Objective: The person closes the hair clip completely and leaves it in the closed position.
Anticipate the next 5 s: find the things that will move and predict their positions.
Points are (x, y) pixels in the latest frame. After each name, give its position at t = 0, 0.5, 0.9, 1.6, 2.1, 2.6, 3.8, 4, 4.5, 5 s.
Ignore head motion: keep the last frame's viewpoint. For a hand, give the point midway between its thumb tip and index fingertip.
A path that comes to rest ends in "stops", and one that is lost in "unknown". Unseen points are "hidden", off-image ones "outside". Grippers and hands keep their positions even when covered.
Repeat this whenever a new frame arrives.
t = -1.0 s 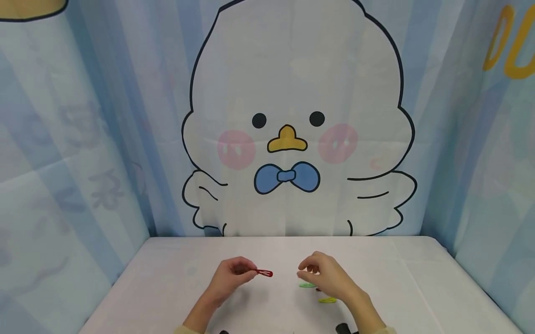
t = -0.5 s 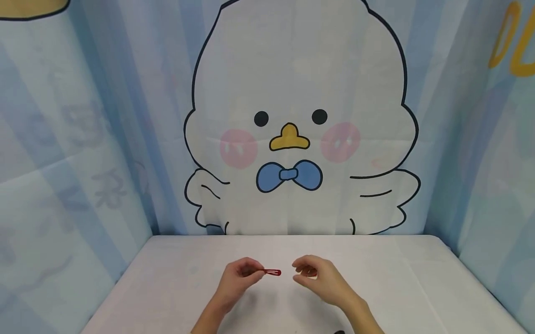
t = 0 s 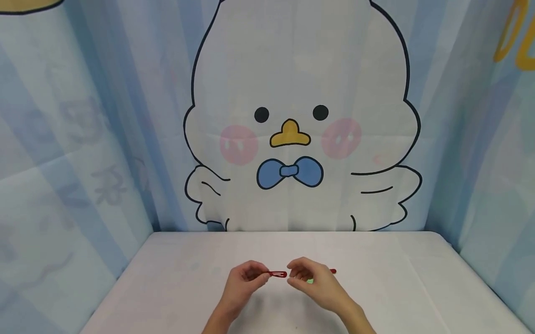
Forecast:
red snap hair clip: (278, 274) (283, 278) (283, 279) (285, 276) (284, 276) (283, 276) (284, 276) (285, 278) (286, 277) (293, 267)
left hand: (270, 269) (276, 273) (277, 274) (281, 273) (281, 273) (280, 272) (280, 273) (280, 274) (282, 274) (279, 270)
right hand: (288, 272) (288, 275) (287, 277) (291, 273) (290, 272) (289, 273) (288, 275) (288, 278) (289, 278) (299, 267)

